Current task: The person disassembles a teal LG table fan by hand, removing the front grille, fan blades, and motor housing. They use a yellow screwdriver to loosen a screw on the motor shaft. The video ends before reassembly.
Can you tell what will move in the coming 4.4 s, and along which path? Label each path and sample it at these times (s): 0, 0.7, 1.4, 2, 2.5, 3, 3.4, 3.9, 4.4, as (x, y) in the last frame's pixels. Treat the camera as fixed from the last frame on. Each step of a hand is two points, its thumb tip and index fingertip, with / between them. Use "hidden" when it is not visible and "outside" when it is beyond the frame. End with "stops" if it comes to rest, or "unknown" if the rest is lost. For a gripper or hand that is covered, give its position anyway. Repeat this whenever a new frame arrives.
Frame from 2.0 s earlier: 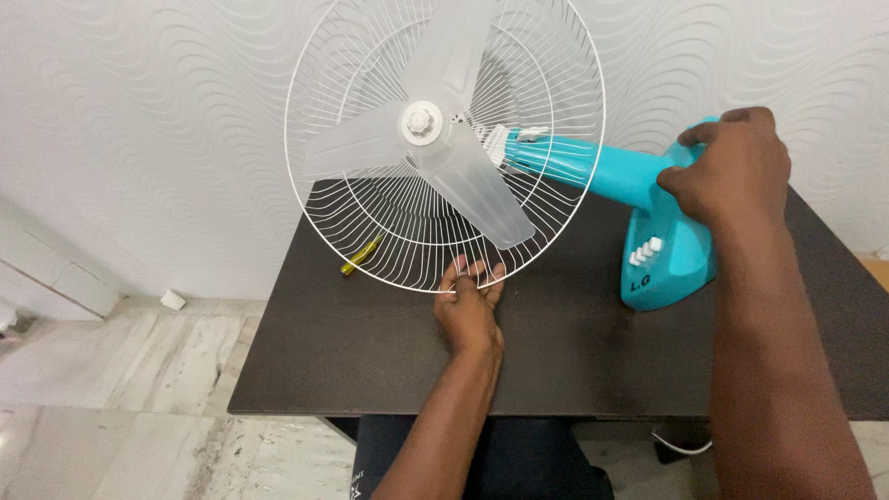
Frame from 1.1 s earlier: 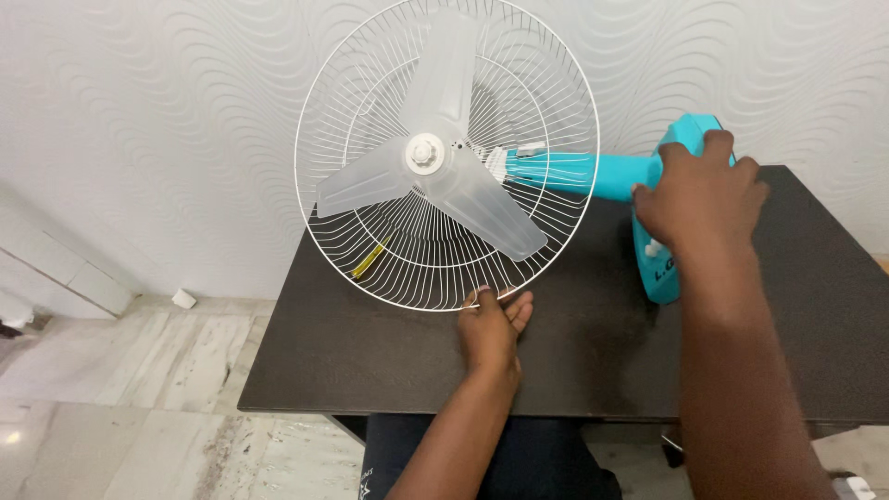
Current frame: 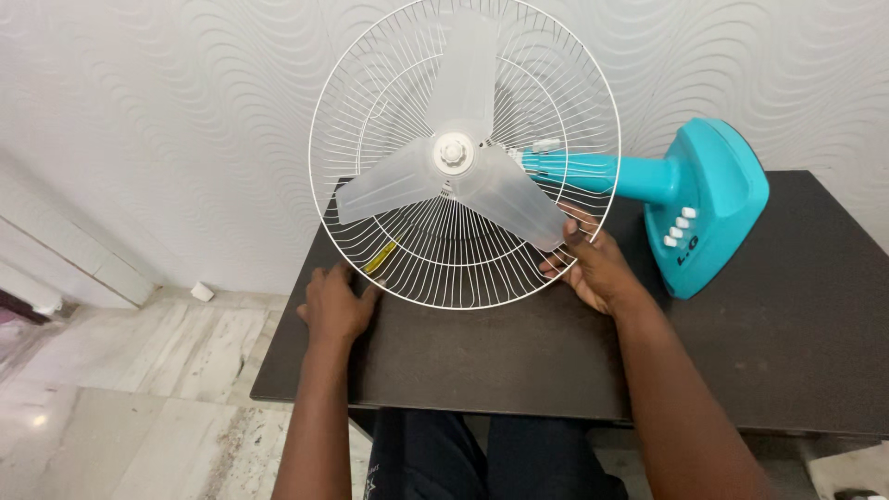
translucent three-blade fan propeller: (453, 160) (454, 161) (457, 180) (461, 180) (457, 177) (457, 178) (459, 176) (464, 168) (471, 163)
white round blade cap nut: (451, 153) (453, 154) (457, 175) (460, 177) (457, 175) (457, 177) (459, 176) (460, 170) (463, 166)
yellow screwdriver: (382, 254) (331, 297) (330, 291) stops
left hand: (378, 285)/(351, 272) (343, 314)/(321, 325) (381, 244)/(362, 232) (473, 196)/(440, 158) (467, 206)/(438, 165) (458, 198)/(445, 166) (460, 195)/(449, 162) (468, 182)/(439, 179) (478, 162)/(445, 189)
right hand: (565, 222)/(554, 210) (570, 219)/(562, 207) (568, 239)/(575, 211) (566, 227)/(621, 194) (474, 201)/(484, 154) (460, 193)/(488, 153) (469, 193)/(493, 155) (473, 214)/(494, 166) (471, 221)/(512, 186)

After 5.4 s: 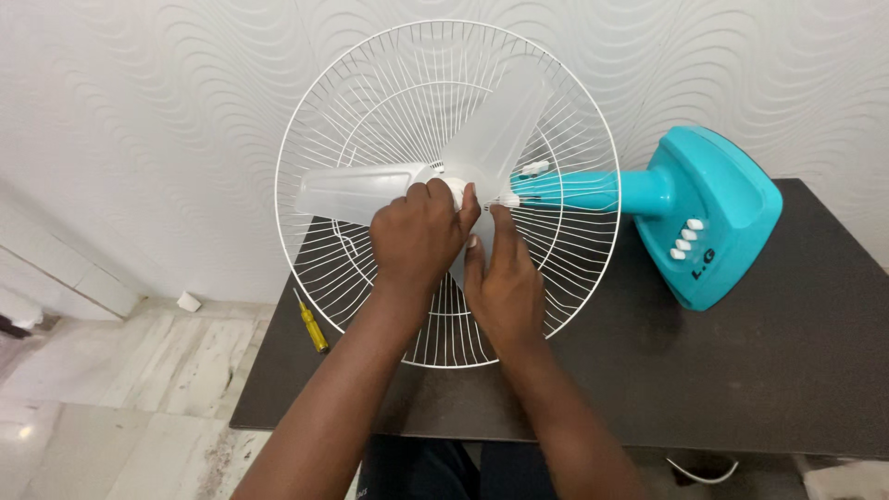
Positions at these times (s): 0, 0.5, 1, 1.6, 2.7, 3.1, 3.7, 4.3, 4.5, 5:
translucent three-blade fan propeller: (461, 189) (461, 182) (455, 175) (455, 173) (471, 177) (479, 180) (472, 175) (463, 184) stops
white round blade cap nut: (454, 192) (457, 188) (455, 184) (454, 184) (466, 189) (479, 191) (470, 191) (460, 190) stops
left hand: (468, 187)/(436, 215) (471, 183)/(433, 199) (471, 178)/(437, 207) (470, 176)/(436, 199) (486, 186)/(446, 203) (493, 190)/(452, 195) (479, 180)/(449, 209) (480, 194)/(430, 200) (480, 198)/(430, 199) (477, 209)/(431, 217)
right hand: (472, 242)/(498, 205) (487, 224)/(496, 182) (487, 206)/(492, 176) (488, 207)/(493, 177) (498, 213)/(507, 179) (503, 218)/(511, 185) (488, 231)/(510, 199) (489, 215)/(500, 180) (488, 215)/(501, 178) (505, 222)/(529, 197)

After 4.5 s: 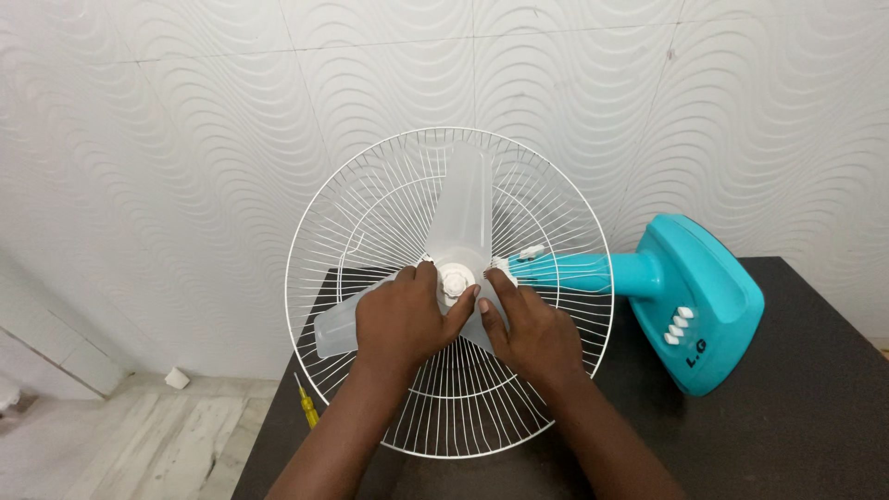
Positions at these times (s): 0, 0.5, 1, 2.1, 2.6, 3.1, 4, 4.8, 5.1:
left hand: (473, 289)/(427, 288) (471, 299)/(428, 305) (470, 302)/(428, 313) (466, 305)/(430, 319) (476, 284)/(433, 305) (474, 270)/(445, 303) (478, 281)/(442, 305) (425, 307)/(403, 306) (425, 309)/(405, 315)
right hand: (481, 303)/(493, 269) (496, 309)/(518, 286) (508, 309)/(520, 298) (508, 312)/(519, 300) (509, 312)/(520, 298) (510, 304)/(524, 294) (511, 307)/(522, 298) (433, 291)/(470, 284) (434, 282)/(469, 296)

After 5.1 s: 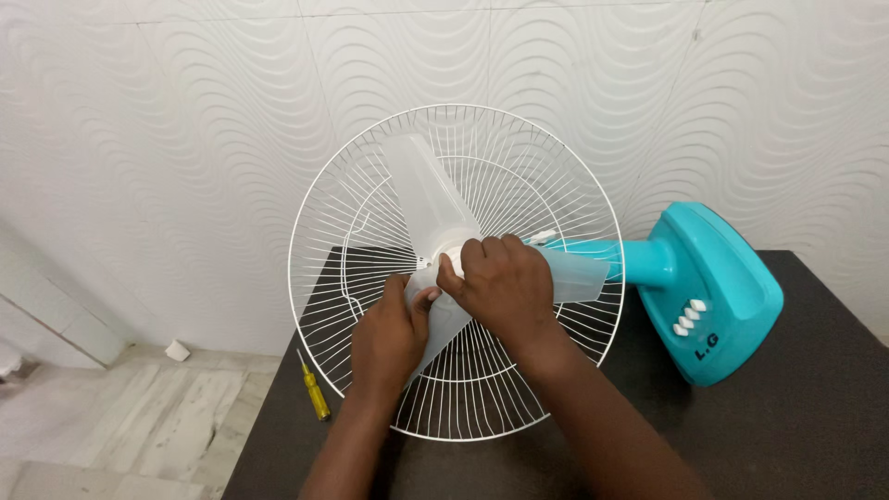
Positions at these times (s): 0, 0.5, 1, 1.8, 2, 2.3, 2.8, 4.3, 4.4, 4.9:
left hand: (435, 286)/(413, 291) (439, 294)/(420, 310) (436, 283)/(411, 293) (539, 385)/(522, 375) (526, 388)/(512, 374) (410, 282)/(390, 254) (485, 361)/(453, 351) (495, 360)/(483, 374) (448, 324)/(441, 343) (438, 327)/(408, 320)

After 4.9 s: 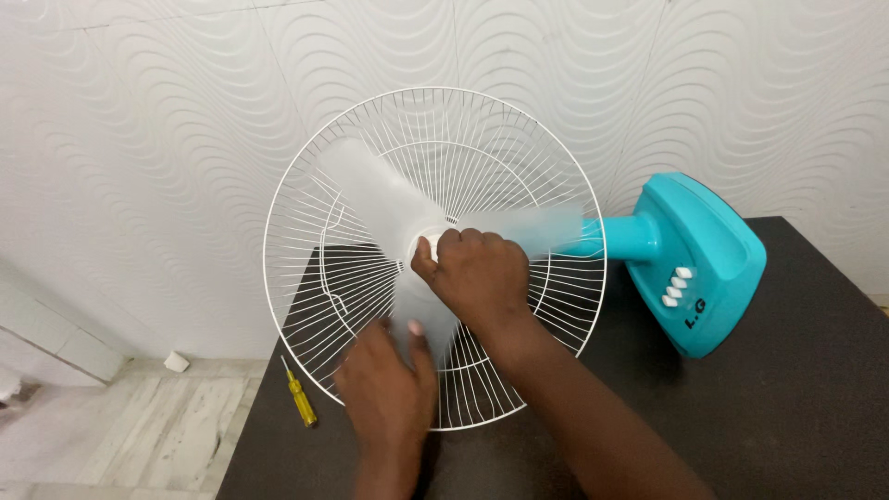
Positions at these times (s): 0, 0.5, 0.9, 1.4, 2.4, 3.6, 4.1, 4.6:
left hand: (416, 326)/(386, 321) (398, 307)/(378, 289) (361, 307)/(336, 299) (425, 327)/(405, 368) (376, 299)/(367, 325) (399, 301)/(386, 310) (402, 309)/(396, 323) (403, 312)/(399, 328)
right hand: (422, 243)/(457, 267) (418, 245)/(457, 270) (419, 244)/(457, 272) (418, 245)/(458, 272) (420, 242)/(459, 271) (422, 267)/(439, 237) (418, 275)/(454, 272) (424, 286)/(432, 228)

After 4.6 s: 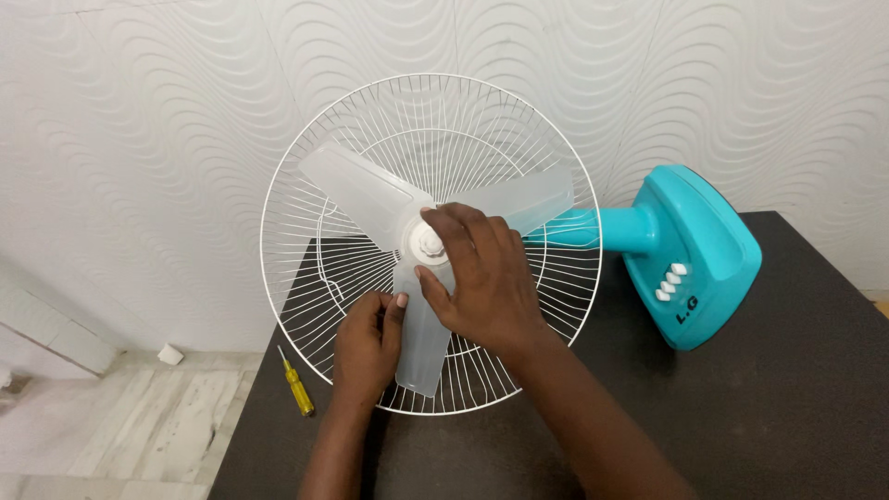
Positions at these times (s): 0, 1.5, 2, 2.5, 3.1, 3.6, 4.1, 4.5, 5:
white round blade cap nut: (431, 243) (464, 485) hidden hidden (478, 421) (454, 357) (496, 344) (629, 333) (727, 357)
left hand: (403, 299)/(398, 315) (412, 313)/(407, 330) (422, 370)/(414, 359) unknown
right hand: (424, 272)/(434, 215) (437, 313)/(450, 291) (441, 320)/(453, 299) (440, 324)/(450, 304) (449, 316)/(459, 297) (472, 306)/(472, 306) (490, 324)/(491, 316) (616, 322)/(628, 320) (715, 356)/(728, 349)

